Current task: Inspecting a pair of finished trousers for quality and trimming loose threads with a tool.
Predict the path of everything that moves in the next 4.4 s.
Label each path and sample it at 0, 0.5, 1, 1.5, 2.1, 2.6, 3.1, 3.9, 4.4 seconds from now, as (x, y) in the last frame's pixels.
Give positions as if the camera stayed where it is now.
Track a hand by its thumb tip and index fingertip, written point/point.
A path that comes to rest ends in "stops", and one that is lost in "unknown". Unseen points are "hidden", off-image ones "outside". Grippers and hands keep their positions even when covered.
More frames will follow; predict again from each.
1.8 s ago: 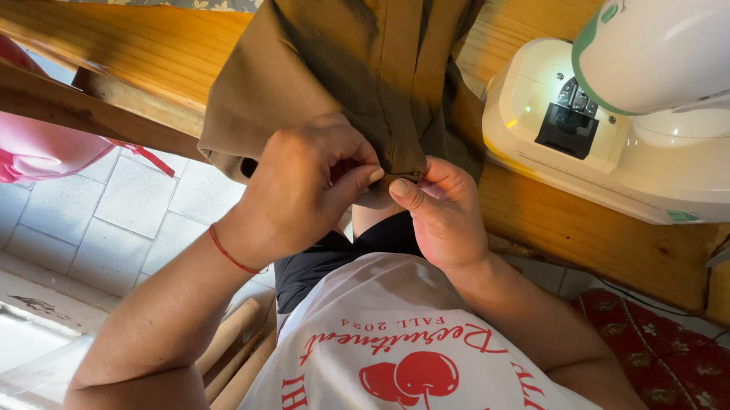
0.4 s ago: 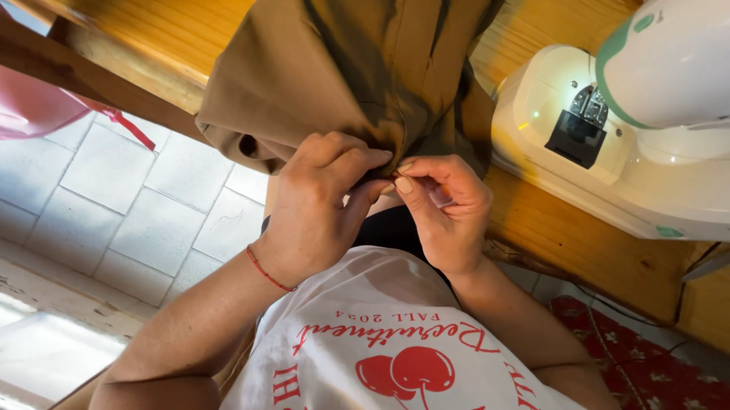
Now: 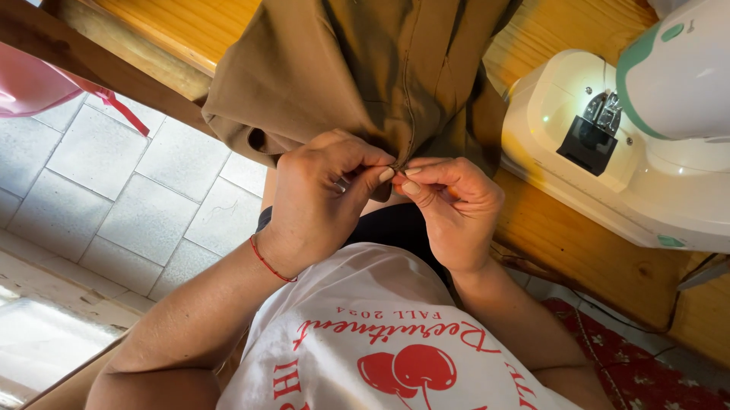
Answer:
left hand: (392, 165)/(387, 178) (388, 164)/(385, 173) (387, 171)/(384, 183) (382, 178)/(380, 189) (380, 171)/(384, 181) (381, 171)/(389, 168) (381, 173)/(389, 174) (379, 164)/(375, 171) (377, 164)/(372, 172)
right hand: (404, 183)/(414, 180) (402, 180)/(411, 180) (400, 173)/(412, 174) (405, 168)/(400, 171) (401, 175)/(407, 168) (397, 164)/(407, 168) (398, 167)/(408, 168) (394, 151)/(397, 160) (392, 147)/(393, 165)

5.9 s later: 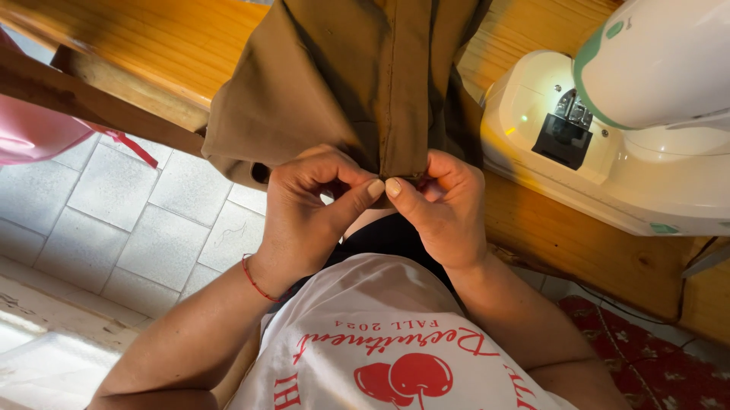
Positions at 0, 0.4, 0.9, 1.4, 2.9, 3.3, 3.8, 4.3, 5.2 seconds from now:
brown trousers: (348, 89) (388, 45) (412, 105) (414, 54) (429, 42) (436, 45) (444, 45) (451, 45) (445, 47)
left hand: (382, 182)/(374, 196) (455, 187)/(451, 166) (539, 29)/(537, 8) (542, 142)/(551, 97) (553, 108)/(562, 77) (565, 85)/(530, 78) (546, 63)/(532, 62) (538, 161)/(566, 123) (535, 134)/(560, 107)
right hand: (390, 180)/(395, 187) (410, 192)/(436, 209) (537, 159)/(537, 173) (539, 153)/(539, 158) (580, 169)/(557, 131) (598, 179)/(575, 137) (618, 169)/(586, 118) (619, 157)/(589, 115) (626, 153)/(602, 125)

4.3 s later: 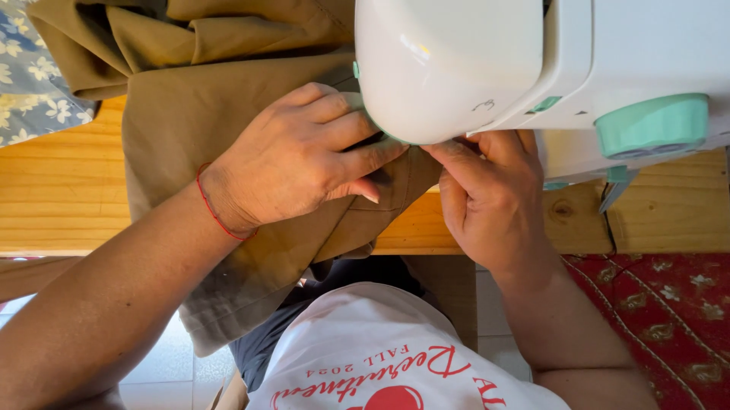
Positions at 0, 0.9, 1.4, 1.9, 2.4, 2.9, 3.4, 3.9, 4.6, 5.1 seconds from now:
left hand: (382, 202)/(401, 144) (362, 181)/(391, 128) (371, 194)/(392, 129) (379, 197)/(392, 128) (390, 207)/(396, 125) (384, 227)/(405, 143) (377, 222)/(409, 140) (379, 218)/(408, 140) (373, 218)/(406, 140) (360, 200)/(383, 146)
right hand: (468, 155)/(418, 130) (476, 145)/(440, 129) (483, 145)/(446, 140) (484, 138)/(490, 170) (478, 137)/(447, 135) (483, 134)/(461, 154) (479, 132)/(472, 160) (487, 97)/(478, 72) (487, 147)/(477, 135) (426, 181)/(388, 177)

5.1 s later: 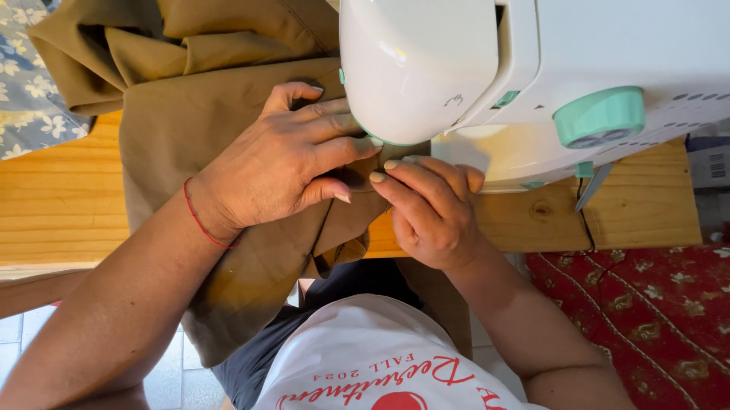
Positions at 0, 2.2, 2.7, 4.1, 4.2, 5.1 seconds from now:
brown trousers: (237, 132) (266, 240) (246, 141) (242, 126) stops
left hand: (348, 198)/(368, 151) (340, 203)/(387, 145) (352, 217)/(399, 147) (358, 220)/(400, 142) stops
right hand: (410, 182)/(375, 179) (419, 185)/(390, 182) (416, 189)/(389, 193) (416, 184)/(394, 186) stops

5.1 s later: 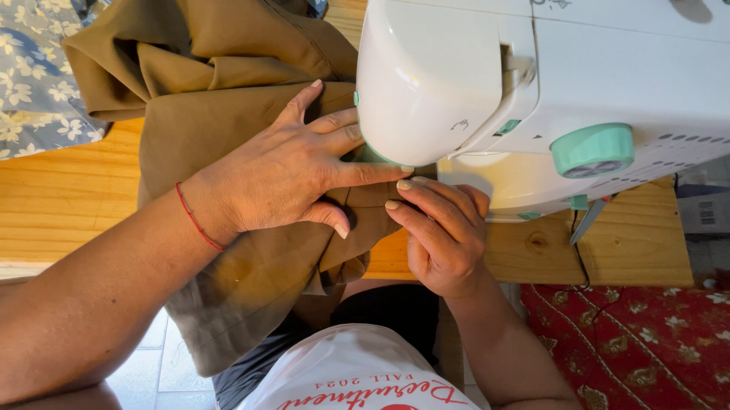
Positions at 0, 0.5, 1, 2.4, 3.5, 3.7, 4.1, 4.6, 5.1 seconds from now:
left hand: (354, 240)/(401, 169) (355, 237)/(402, 166) (349, 161)/(377, 171) (360, 99)/(344, 97) (383, 213)/(402, 189) (385, 212)/(402, 191) (382, 224)/(402, 195) (391, 264)/(394, 188) (360, 227)/(396, 171)
right hand: (419, 209)/(390, 207) (419, 206)/(390, 206) (423, 205)/(390, 209) (426, 209)/(389, 205) (553, 192)/(554, 206) (559, 194)/(553, 207) (554, 192)/(555, 206) (531, 233)/(520, 246) (424, 201)/(397, 197)

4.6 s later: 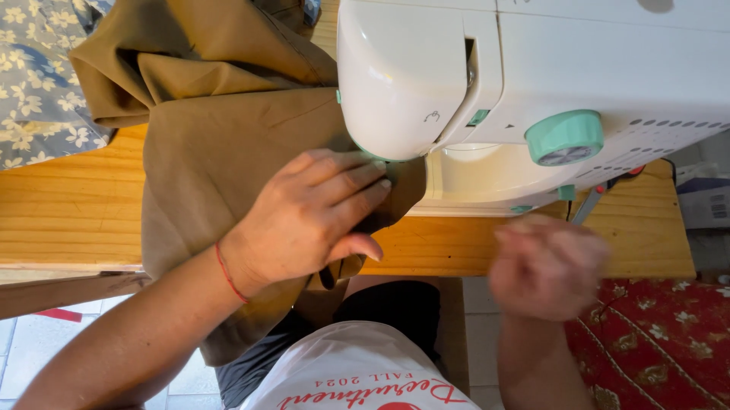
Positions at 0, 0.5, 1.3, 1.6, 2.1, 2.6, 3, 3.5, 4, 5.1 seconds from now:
left hand: (380, 257)/(384, 184) (351, 222)/(387, 168) (354, 224)/(393, 162) (356, 225)/(389, 162) (369, 202)/(390, 185) (382, 202)/(391, 191) (384, 205)/(389, 196) (385, 258)/(384, 202) (351, 77)/(353, 73) (350, 101)/(333, 94)
right hand: (522, 225)/(511, 238) (414, 196)/(388, 193) (414, 192)/(394, 186) (416, 204)/(408, 192) (550, 185)/(549, 196) (553, 187)/(548, 200) (554, 187)/(549, 199) (541, 225)/(548, 225) (378, 235)/(376, 206) (385, 223)/(380, 198)

